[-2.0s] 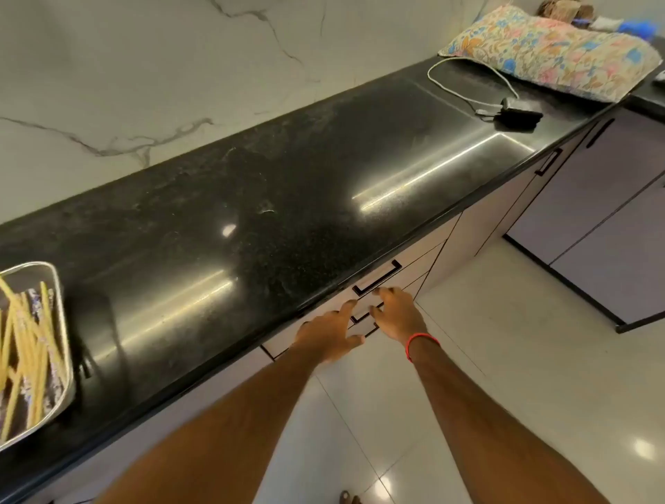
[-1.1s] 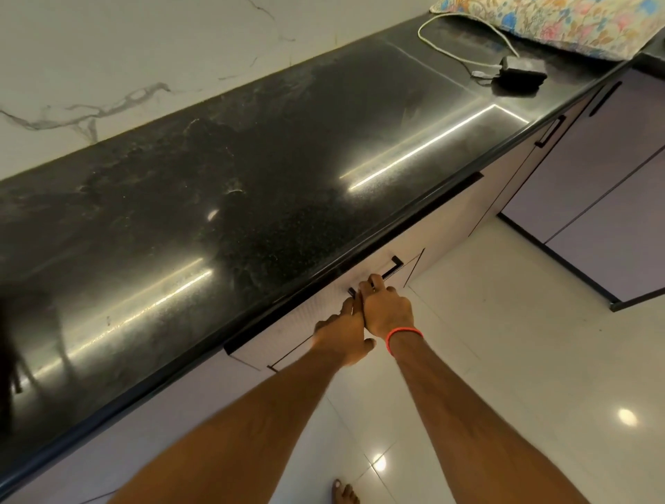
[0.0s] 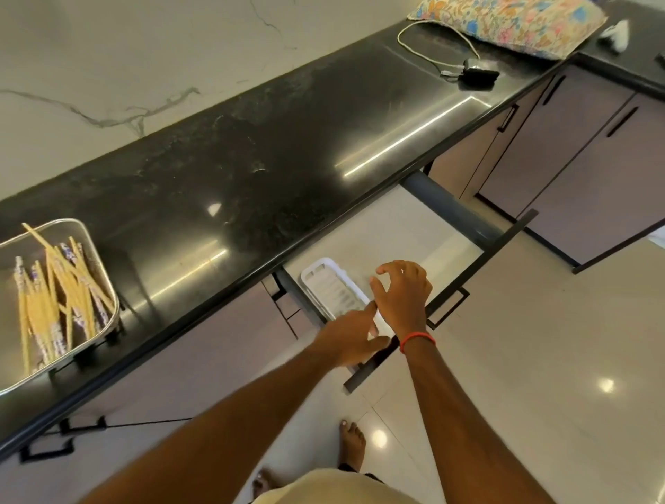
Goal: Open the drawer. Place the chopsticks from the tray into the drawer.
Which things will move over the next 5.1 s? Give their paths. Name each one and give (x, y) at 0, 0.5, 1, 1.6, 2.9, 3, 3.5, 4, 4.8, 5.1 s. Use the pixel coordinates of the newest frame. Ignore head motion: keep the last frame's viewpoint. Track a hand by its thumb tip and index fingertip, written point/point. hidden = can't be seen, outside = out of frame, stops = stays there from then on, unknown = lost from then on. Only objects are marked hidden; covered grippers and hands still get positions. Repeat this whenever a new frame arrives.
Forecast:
bunch of blue-patterned wooden chopsticks: hidden hidden hidden hidden (48, 269) (0, 254) outside outside outside outside
left hand: (392, 338)/(381, 306) (301, 307)/(282, 264) (172, 301)/(135, 256) (53, 329)/(22, 295) outside outside outside outside outside outside
right hand: (374, 278)/(378, 273) (291, 273)/(303, 259) (183, 270)/(191, 248) (78, 307)/(91, 280) (20, 251)/(28, 260) outside outside (54, 282)/(49, 271) (31, 270)/(22, 250) outside

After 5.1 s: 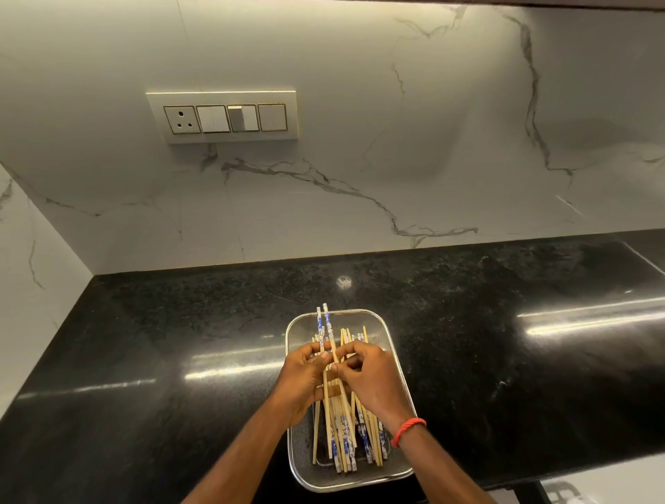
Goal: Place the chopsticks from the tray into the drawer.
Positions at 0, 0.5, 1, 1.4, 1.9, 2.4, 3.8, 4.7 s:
bunch of blue-patterned wooden chopsticks: (330, 379) (323, 390) (321, 390) (315, 383) (318, 408) (360, 436) outside outside
left hand: (329, 356)/(336, 350) (323, 363)/(329, 358) (323, 361)/(329, 358) (321, 355)/(327, 353) (328, 375)/(334, 372) (376, 405)/(382, 405) outside outside
right hand: (333, 366)/(335, 354) (362, 370)/(361, 358) (354, 356)/(353, 345) (325, 368)/(313, 364) (315, 394)/(327, 376) (365, 418)/(386, 395) outside outside

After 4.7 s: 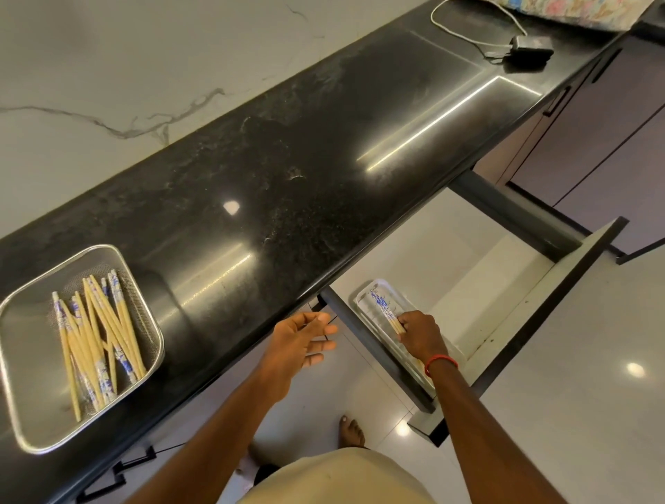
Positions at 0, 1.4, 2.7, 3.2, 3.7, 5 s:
left hand: (325, 318)/(330, 320) (299, 349)/(306, 353) (186, 329)/(199, 327) (77, 313)/(100, 310) outside/(20, 304) outside
right hand: (403, 335)/(399, 336) (403, 336)/(406, 343) (324, 287)/(333, 297) (168, 282)/(180, 285) (68, 319)/(77, 306) (73, 344)/(85, 339)

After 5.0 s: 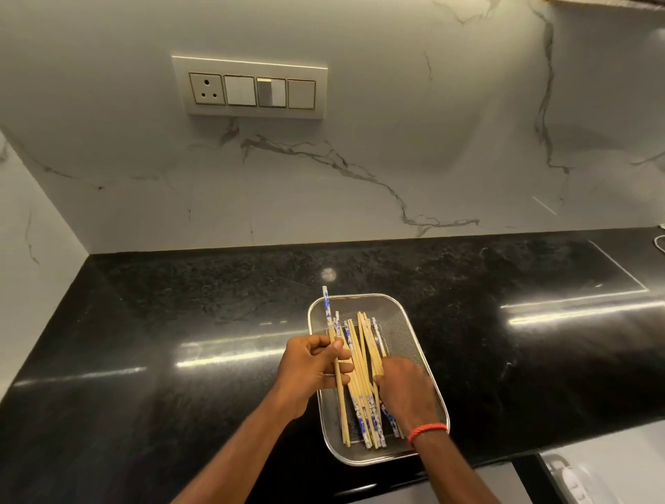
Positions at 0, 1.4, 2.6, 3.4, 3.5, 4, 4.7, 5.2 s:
bunch of blue-patterned wooden chopsticks: (336, 364) (343, 369) (347, 372) (397, 391) (405, 394) (497, 441) outside outside
left hand: (339, 344)/(345, 347) (346, 353)/(353, 353) (349, 355)/(353, 350) (398, 374)/(404, 372) (407, 377)/(413, 376) (497, 421)/(501, 422) (627, 499)/(628, 502) outside
right hand: (370, 372)/(375, 372) (356, 343)/(353, 326) (362, 356)/(356, 348) (390, 389)/(403, 355) (400, 394)/(416, 354) (488, 436)/(509, 386) outside/(617, 459) outside

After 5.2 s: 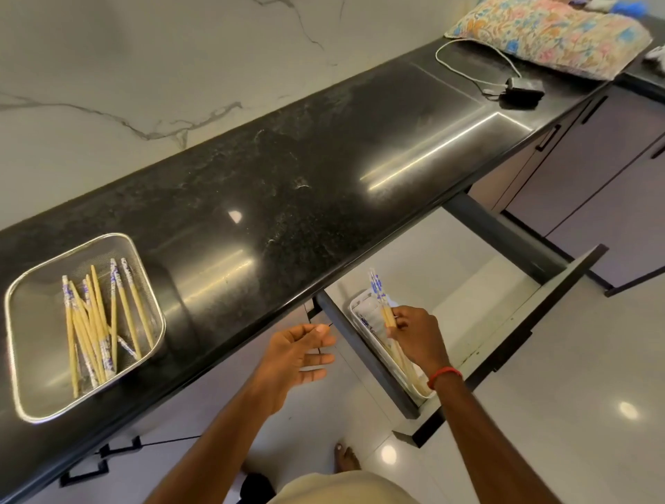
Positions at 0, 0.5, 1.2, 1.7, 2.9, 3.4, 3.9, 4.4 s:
bunch of blue-patterned wooden chopsticks: (393, 327) (393, 339) (392, 343) (385, 338) hidden hidden hidden hidden
left hand: (323, 330)/(329, 335) (325, 334)/(331, 340) (325, 342)/(334, 348) (298, 334)/(308, 339) (13, 303)/(42, 301) outside/(13, 299) outside outside/(9, 298)
right hand: (389, 334)/(386, 330) (397, 336)/(390, 336) (399, 332)/(395, 334) (374, 327)/(377, 324) (96, 307)/(99, 295) (90, 328)/(98, 306) (89, 328)/(93, 300) (87, 320)/(102, 281)

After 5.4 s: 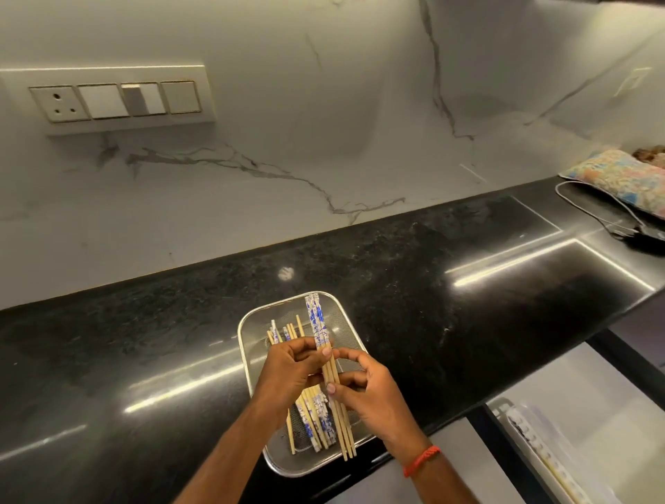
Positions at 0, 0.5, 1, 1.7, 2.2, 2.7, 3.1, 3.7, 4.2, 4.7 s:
bunch of blue-patterned wooden chopsticks: (330, 374) (390, 376) (494, 392) (592, 422) (578, 453) (564, 457) (562, 460) (572, 462) hidden hidden
left hand: (328, 351)/(330, 350) (391, 356)/(394, 349) (493, 372)/(498, 366) (547, 396)/(547, 401) (559, 415)/(559, 422) (546, 432)/(549, 438) (549, 434)/(554, 441) (537, 431)/(536, 435) (492, 401)/(492, 402) (383, 370)/(388, 372)
right hand: (326, 388)/(332, 351) (389, 389)/(395, 349) (487, 395)/(491, 360) (587, 439)/(587, 420) (588, 461)/(574, 452) (578, 461)/(569, 459) (573, 462)/(564, 463) (582, 464)/(575, 464) (530, 417)/(533, 425) (421, 371)/(424, 365)

